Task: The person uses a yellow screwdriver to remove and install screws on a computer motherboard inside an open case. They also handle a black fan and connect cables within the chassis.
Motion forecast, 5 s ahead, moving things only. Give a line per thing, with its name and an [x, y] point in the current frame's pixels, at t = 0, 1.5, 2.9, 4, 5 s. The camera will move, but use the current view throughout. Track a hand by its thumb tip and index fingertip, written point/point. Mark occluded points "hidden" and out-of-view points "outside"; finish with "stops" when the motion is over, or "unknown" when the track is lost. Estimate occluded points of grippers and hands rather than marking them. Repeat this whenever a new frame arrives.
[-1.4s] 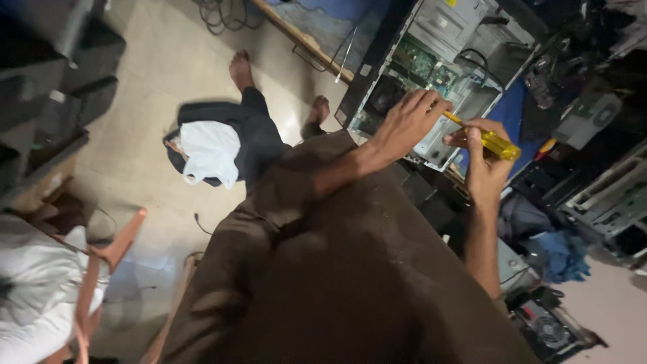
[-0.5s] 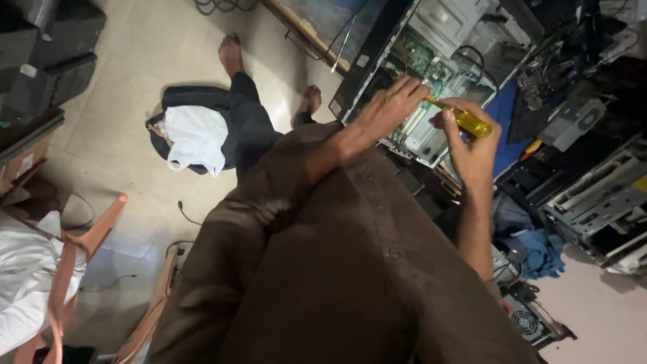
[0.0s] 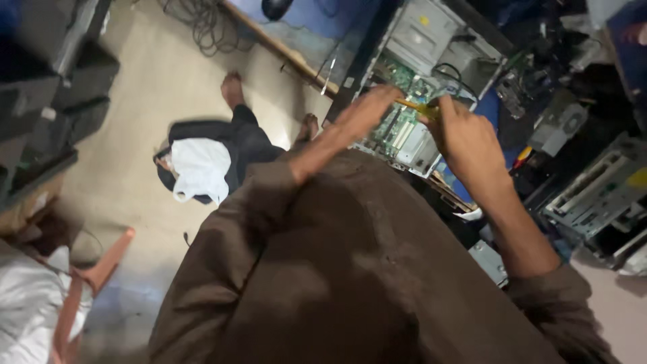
left hand: [380, 107]/[400, 89] [402, 99]/[418, 92] [398, 96]/[410, 91] [394, 110]/[409, 100] [410, 101]/[423, 92]
right hand: [424, 121]/[443, 114] [439, 112]/[454, 103] [417, 100]/[444, 98] [413, 120]/[436, 101] [423, 103]/[451, 111]

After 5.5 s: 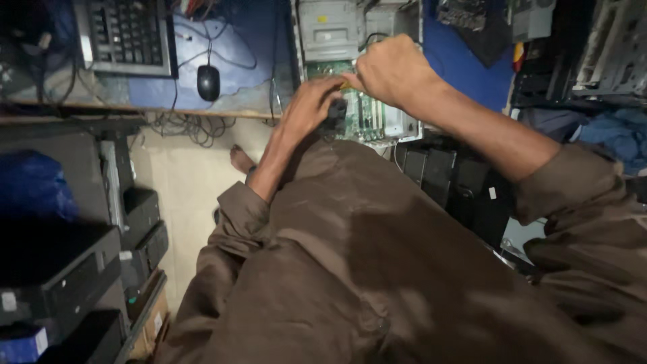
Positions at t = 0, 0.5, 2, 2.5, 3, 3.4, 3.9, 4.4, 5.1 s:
yellow screwdriver: [347, 84] [349, 80] [351, 84] [352, 76] [349, 79] [349, 86] [349, 83] [347, 81] [370, 81]
left hand: [335, 93]/[345, 76] [330, 95]/[350, 74] [336, 93]/[347, 81] [340, 85]/[349, 80] [342, 89]/[346, 71] [342, 91]/[351, 73] [344, 92]/[338, 80] [329, 92]/[338, 80] [356, 99]/[361, 88]
right hand: [346, 78]/[375, 72] [347, 89]/[375, 78] [356, 75]/[379, 73] [364, 74]/[372, 60] [359, 87]/[363, 65] [349, 84]/[382, 79] [354, 87]/[370, 69] [344, 80]/[368, 68] [375, 85]/[391, 61]

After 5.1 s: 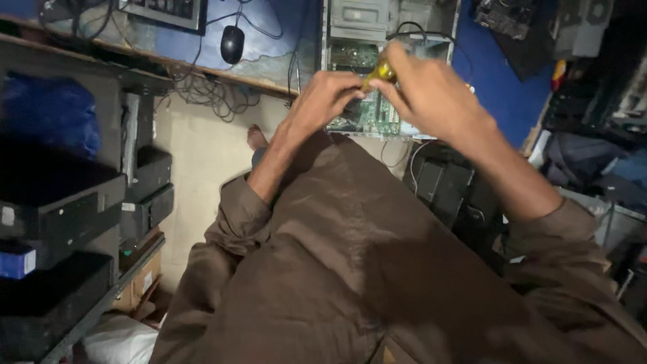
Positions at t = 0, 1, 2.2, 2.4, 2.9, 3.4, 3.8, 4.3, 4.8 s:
yellow screwdriver: [374, 78] [359, 95] [353, 106] [351, 102] [356, 106] [357, 107] [355, 113] [358, 109] hidden
left hand: [360, 94]/[366, 84] [349, 102]/[355, 91] [347, 110]/[352, 103] [345, 104]/[348, 93] [346, 112]/[352, 102] [353, 110]/[358, 104] [348, 114]/[363, 103] [344, 113]/[355, 101] [342, 111]/[354, 95]
right hand: [375, 82]/[395, 60] [363, 106]/[370, 90] [350, 103]/[370, 85] [350, 109]/[366, 86] [349, 112]/[370, 96] [360, 108]/[380, 100] [364, 113]/[378, 107] [359, 122]/[382, 114] [353, 117]/[364, 103]

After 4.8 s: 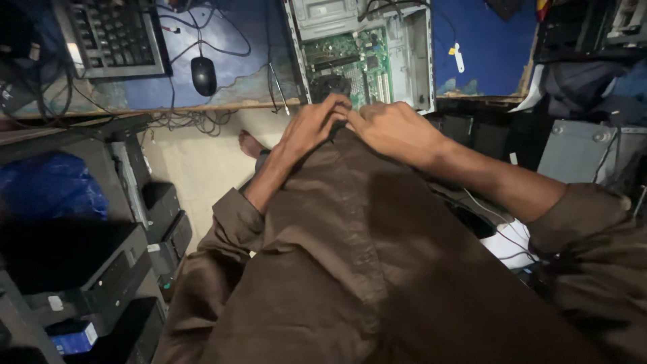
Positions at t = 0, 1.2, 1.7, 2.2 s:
yellow screwdriver: hidden hidden [371, 105] [402, 73]
left hand: [339, 119]/[346, 102] [345, 121]/[354, 114] [353, 105]/[359, 93] [374, 79]/[376, 70]
right hand: [352, 129]/[359, 111] [350, 117]/[370, 103] [372, 112]/[363, 94] [398, 77]/[397, 68]

